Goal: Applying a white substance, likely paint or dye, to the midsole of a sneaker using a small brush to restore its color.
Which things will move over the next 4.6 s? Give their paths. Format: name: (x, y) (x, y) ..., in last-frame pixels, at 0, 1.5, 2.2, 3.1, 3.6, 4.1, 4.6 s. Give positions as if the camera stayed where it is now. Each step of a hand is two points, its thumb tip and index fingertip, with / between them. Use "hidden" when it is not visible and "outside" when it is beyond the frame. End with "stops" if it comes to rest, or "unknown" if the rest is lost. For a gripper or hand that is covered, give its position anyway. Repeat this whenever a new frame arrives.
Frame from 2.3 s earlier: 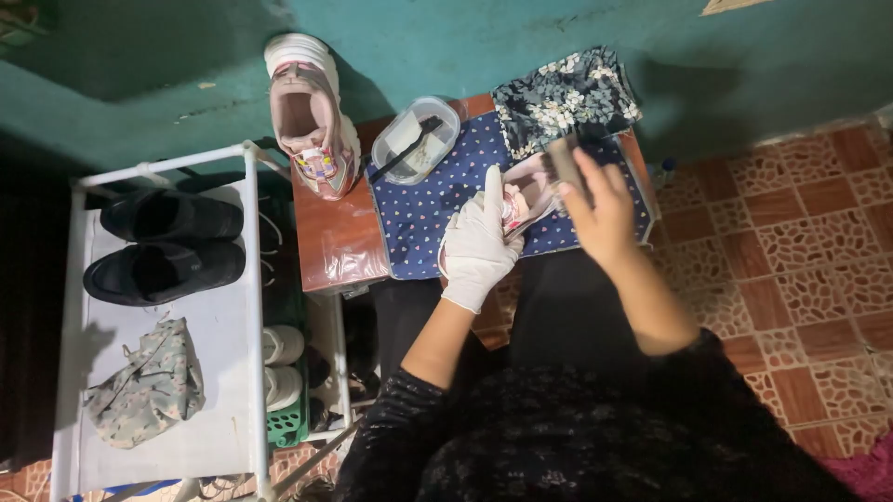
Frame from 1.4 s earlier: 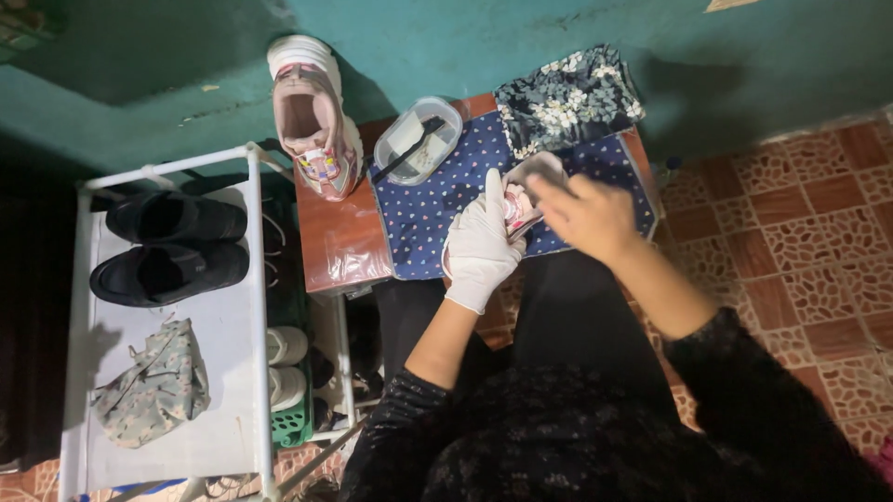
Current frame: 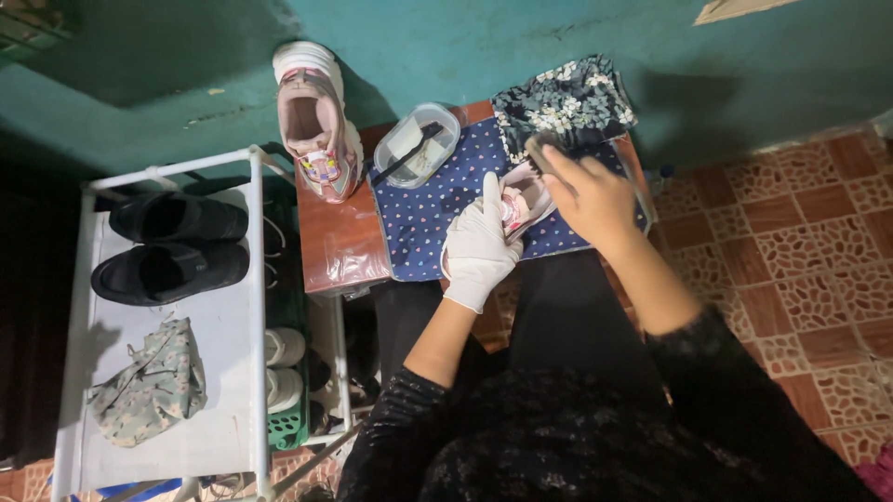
wooden shoe brush: (550, 162) (538, 176) (548, 172) (547, 164) (543, 159) (598, 133) (560, 174)
right hand: (547, 177)/(544, 150) (540, 194)/(533, 176) (550, 189)/(539, 179) (556, 181)/(548, 176) (579, 155)/(580, 147) (592, 146)/(599, 127) (559, 185)/(557, 180)

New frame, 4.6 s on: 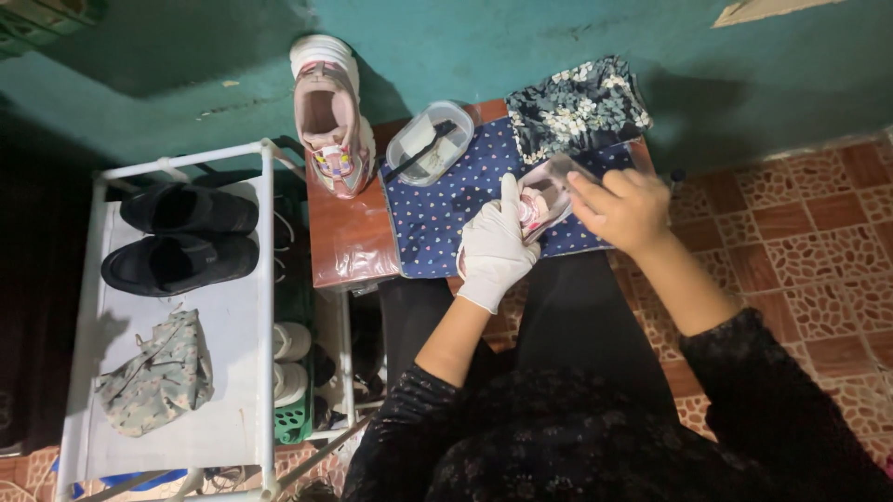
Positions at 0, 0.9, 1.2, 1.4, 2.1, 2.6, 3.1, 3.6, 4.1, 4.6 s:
wooden shoe brush: (576, 177) (570, 193) (560, 192) (555, 191) (628, 125) (574, 178) (588, 171) (600, 171) (593, 180) (591, 179)
right hand: (575, 189)/(573, 183) (565, 200)/(560, 192) (554, 198)/(547, 191) (562, 193)/(552, 188) (636, 129)/(619, 126) (589, 187)/(589, 158) (600, 179)/(603, 154) (611, 177)/(617, 157) (601, 182)/(605, 169) (597, 181)/(601, 168)

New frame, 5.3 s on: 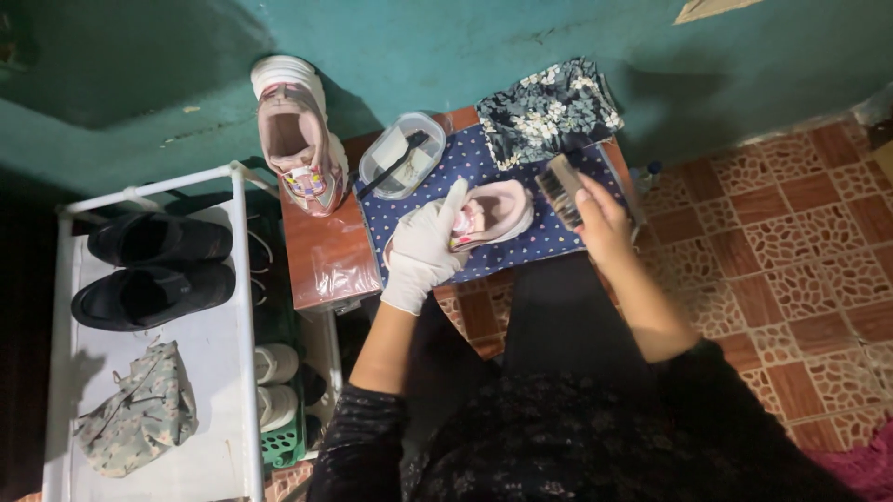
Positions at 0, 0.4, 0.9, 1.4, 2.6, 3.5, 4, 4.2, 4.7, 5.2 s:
wooden shoe brush: (562, 191) (536, 194) (524, 202) (538, 205) (526, 188) (530, 198) stops
left hand: (459, 253)/(458, 182) (457, 253)/(449, 190) (467, 248)/(449, 199) (462, 232)/(448, 196) (462, 248)/(445, 200) (467, 249)/(448, 198) (467, 249)/(448, 197) (466, 249)/(446, 197) (461, 234)/(440, 196) (463, 251)/(443, 196)
right hand: (576, 192)/(573, 174) (549, 196)/(548, 177) (534, 203)/(532, 184) (547, 206)/(548, 192) (540, 191)/(540, 170) (542, 201)/(543, 180) (537, 199)/(535, 176) (543, 191)/(543, 171) (535, 197)/(535, 177) (539, 196)/(540, 180)

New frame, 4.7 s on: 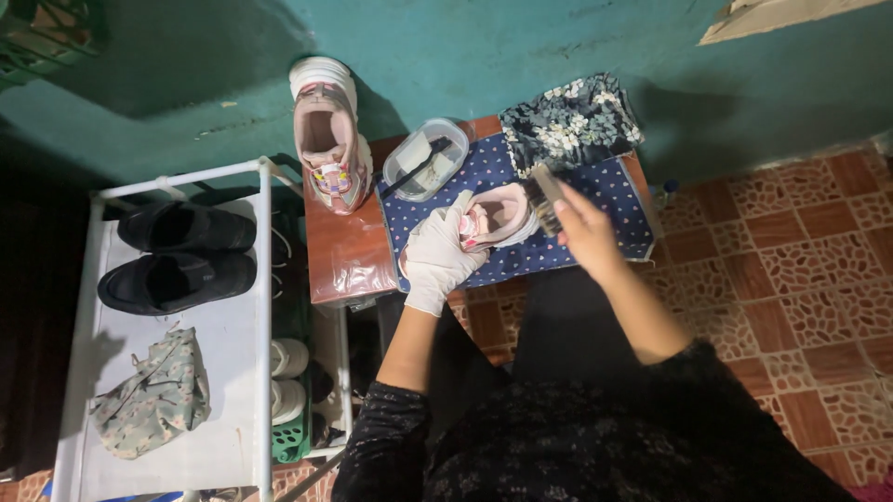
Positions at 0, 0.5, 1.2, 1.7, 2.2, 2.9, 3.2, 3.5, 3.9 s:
left hand: (483, 236)/(464, 199) (484, 253)/(467, 199) (485, 255)/(467, 199) (487, 248)/(469, 200) (485, 249)/(466, 201) (482, 236)/(467, 206) (485, 228)/(474, 203) (482, 248)/(464, 199) (482, 244)/(467, 203)
right hand: (557, 204)/(557, 186) (559, 205)/(561, 189) (565, 207)/(566, 188) (553, 213)/(553, 192) (562, 207)/(564, 188) (553, 204)/(557, 181) (556, 200)/(566, 176) (566, 198)/(570, 180) (569, 203)/(575, 184)

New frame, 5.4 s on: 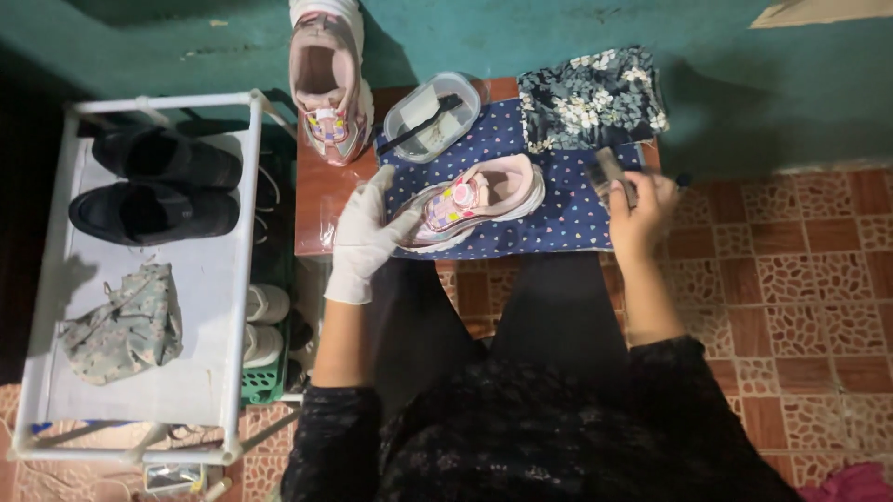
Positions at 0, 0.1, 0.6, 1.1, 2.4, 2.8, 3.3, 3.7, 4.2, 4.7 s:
pink and white sneaker: (466, 202) (466, 202) (466, 202) (464, 206) (502, 206) stops
black toothbrush: (420, 124) (420, 124) (420, 124) (420, 124) (420, 124) (423, 118) (424, 125) (427, 125) (410, 127) (412, 154)
left hand: (419, 213)/(389, 166) (406, 221)/(378, 177) (402, 216)/(386, 206) (412, 213)/(396, 202) (435, 157)/(429, 151) (393, 149)/(391, 127) (392, 155)/(393, 143) (400, 153)/(399, 143) (392, 173)/(388, 164) (392, 188)/(387, 176)
right hand: (617, 180)/(626, 176) (618, 182)/(632, 172) (618, 181)/(637, 170) (515, 217)/(518, 173) (527, 276)/(547, 235) (542, 294)/(545, 267) (541, 278)/(547, 254) (535, 273)/(546, 252) (540, 279)/(542, 258) (547, 285)/(545, 262)

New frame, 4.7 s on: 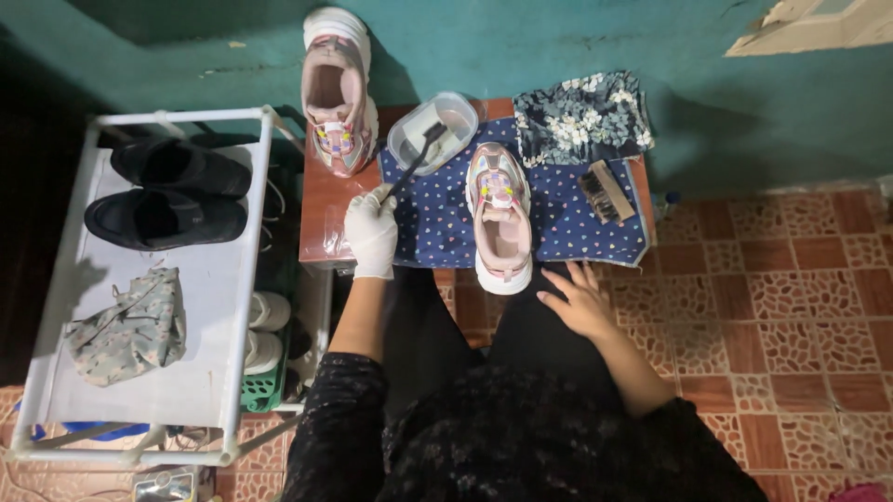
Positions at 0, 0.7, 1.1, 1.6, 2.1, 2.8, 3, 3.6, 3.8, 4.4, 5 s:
pink and white sneaker: (500, 216) (500, 216) (500, 216) (502, 211) (493, 211) (479, 198) (486, 201) (494, 205) (496, 207) (495, 213) (493, 217)
black toothbrush: (413, 165) (412, 167) (526, 216) (615, 208) (588, 206) (542, 211) (537, 203) (534, 207) (535, 206) (535, 181) (546, 182)
left hand: (393, 198)/(388, 186) (412, 217)/(407, 207) (511, 270)/(500, 256) (540, 286)/(532, 252) (504, 252)/(476, 203) (430, 209)/(426, 197) (435, 214)/(430, 195) (446, 219)/(440, 193) (445, 225)/(438, 200) stops
right hand: (541, 294)/(540, 271) (524, 336)/(516, 310) (505, 261)/(507, 245) (586, 241)/(576, 239) (573, 246)/(564, 245) (576, 227)/(576, 216) (572, 207)/(571, 200) (569, 205)/(565, 199) (569, 198)/(567, 194) (570, 182)/(591, 133) (573, 177)/(581, 159)

